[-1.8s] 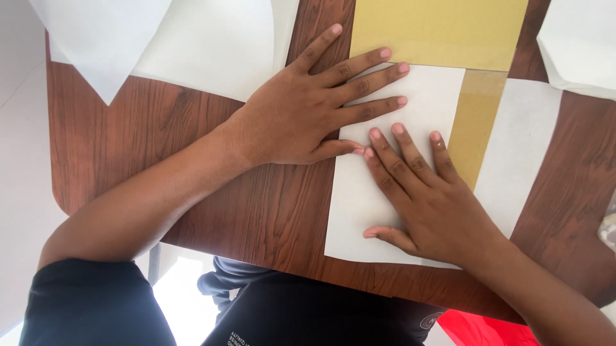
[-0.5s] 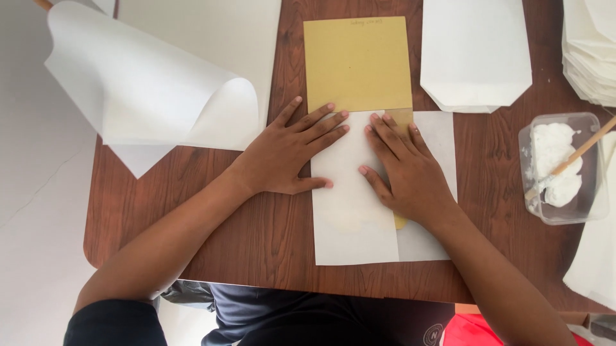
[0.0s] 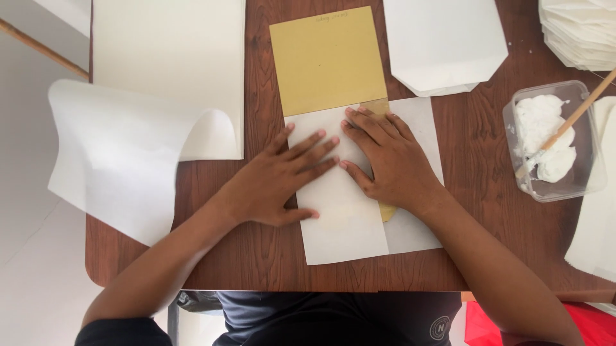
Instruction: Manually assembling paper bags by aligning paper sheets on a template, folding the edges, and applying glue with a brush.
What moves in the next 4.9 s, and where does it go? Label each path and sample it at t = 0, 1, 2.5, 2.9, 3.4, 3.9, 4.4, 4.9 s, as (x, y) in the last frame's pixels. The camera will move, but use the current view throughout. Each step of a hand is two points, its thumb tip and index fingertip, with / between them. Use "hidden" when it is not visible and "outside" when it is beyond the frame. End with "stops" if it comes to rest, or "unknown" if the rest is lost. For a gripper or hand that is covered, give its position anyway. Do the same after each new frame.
white paper sheet: (368, 183) (368, 186) (384, 192) (374, 197) (365, 201) (362, 204) stops
left hand: (322, 216)/(338, 155) (345, 177)/(347, 144) (355, 192)/(359, 146) (355, 193)/(360, 144) (357, 195)/(370, 146) (359, 196)/(367, 150) (358, 189)/(365, 151) (360, 188)/(364, 149)
right hand: (343, 162)/(344, 125) (424, 123)/(431, 121) (436, 120)/(439, 126) (414, 133)/(419, 136) (383, 141)/(383, 142) (394, 163)/(385, 141) (385, 153)/(387, 135) (382, 154)/(384, 136)

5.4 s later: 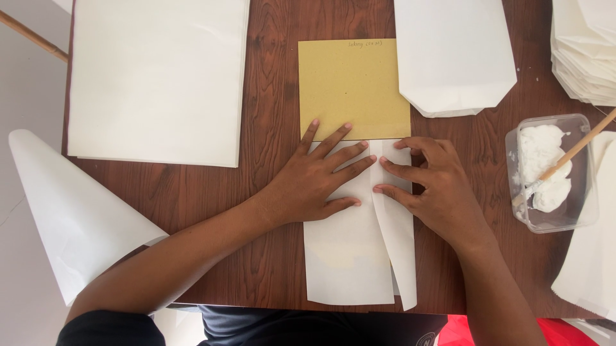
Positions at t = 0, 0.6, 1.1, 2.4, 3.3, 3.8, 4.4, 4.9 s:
white paper sheet: (358, 222) (354, 221) (332, 201) (327, 203) stops
left hand: (361, 202)/(371, 163) (371, 199)/(373, 167) (352, 178)/(348, 154) (353, 189)/(348, 149) (333, 162)/(342, 150) (349, 179)/(342, 152) (345, 180)/(352, 135) (338, 167)/(349, 136)
right hand: (383, 185)/(384, 166) (367, 213)/(385, 162) (363, 233)/(363, 184) (364, 182)/(366, 146) outside/(328, 262) (363, 238)/(359, 193) (327, 250)/(357, 180) outside/(344, 275)

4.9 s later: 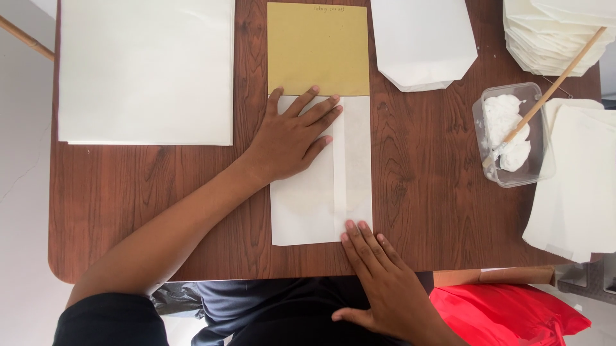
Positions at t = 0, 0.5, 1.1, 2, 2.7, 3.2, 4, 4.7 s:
left hand: (330, 137)/(338, 108) (325, 130)/(339, 106) (323, 129)/(338, 105) (318, 121)/(339, 106) (317, 120)/(338, 106) (319, 120)/(338, 107) (319, 125)/(336, 110) (320, 120)/(338, 105)
right hand: (327, 316)/(343, 234) (340, 172)/(342, 129) (329, 278)/(322, 215) (282, 246)/(269, 190) (287, 322)/(266, 254) (282, 311)/(263, 229) (317, 193)/(311, 154) (303, 328)/(283, 263)

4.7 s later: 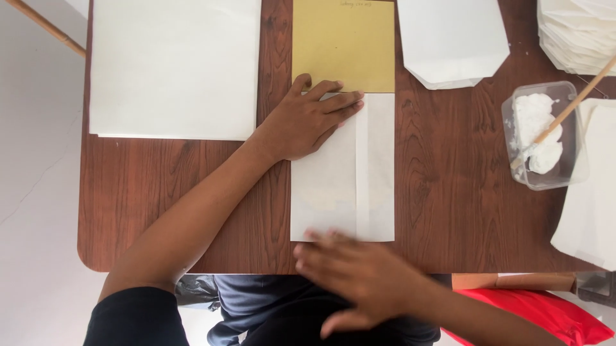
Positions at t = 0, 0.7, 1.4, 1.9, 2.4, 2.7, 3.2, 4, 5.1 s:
white paper sheet: (343, 167) (344, 166) (347, 169) (346, 171) (349, 168) (352, 169) (358, 170) (339, 173) (348, 171)
wooden glue brush: (572, 106) (572, 106) (572, 106) (575, 98) outside outside outside (606, 170) (394, 104)
left hand: (342, 118)/(361, 103) (342, 119)/(361, 103) (348, 124)/(351, 116) (345, 143)/(351, 116) (346, 157)/(353, 109) (349, 159)/(357, 110) (349, 157)/(366, 113) (342, 158)/(351, 114) (346, 159)/(345, 120)
right hand: (322, 327)/(302, 260) (337, 305)/(337, 221) outside (588, 61)/(588, 94) outside outside outside outside (450, 104)/(429, 103)

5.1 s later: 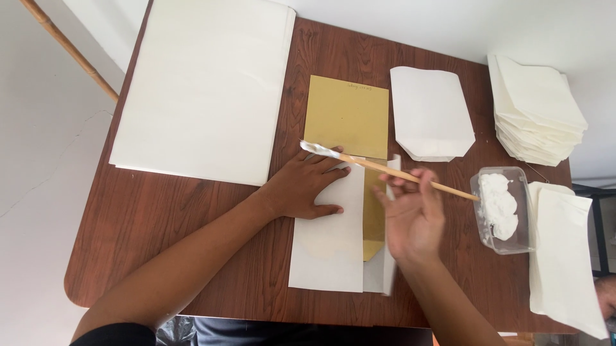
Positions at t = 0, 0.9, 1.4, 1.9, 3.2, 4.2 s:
white paper sheet: (342, 223) (340, 222) (354, 222) stops
wooden glue brush: (389, 171) (387, 187) (424, 213) (434, 222) (432, 229) (436, 232)
right hand: (434, 177)/(417, 174) (419, 195)/(415, 202) (434, 213)/(425, 205) (431, 216)/(427, 213) (430, 222)/(426, 219) (433, 224)/(428, 221)

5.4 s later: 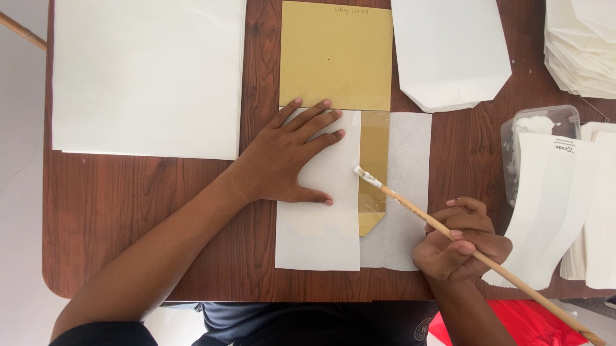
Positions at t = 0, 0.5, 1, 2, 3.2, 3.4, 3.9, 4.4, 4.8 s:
wooden glue brush: (467, 247) (468, 250) (463, 237) (474, 241) (456, 226) (448, 214) (452, 226) (463, 242) (469, 244)
right hand: (469, 240)/(463, 236) (462, 237)/(449, 235) (454, 222)/(441, 219) (473, 241)/(474, 225) (444, 214)/(437, 205) (437, 205)/(429, 195) (437, 212)/(427, 202) (446, 223)/(435, 216) (451, 226)/(437, 222)

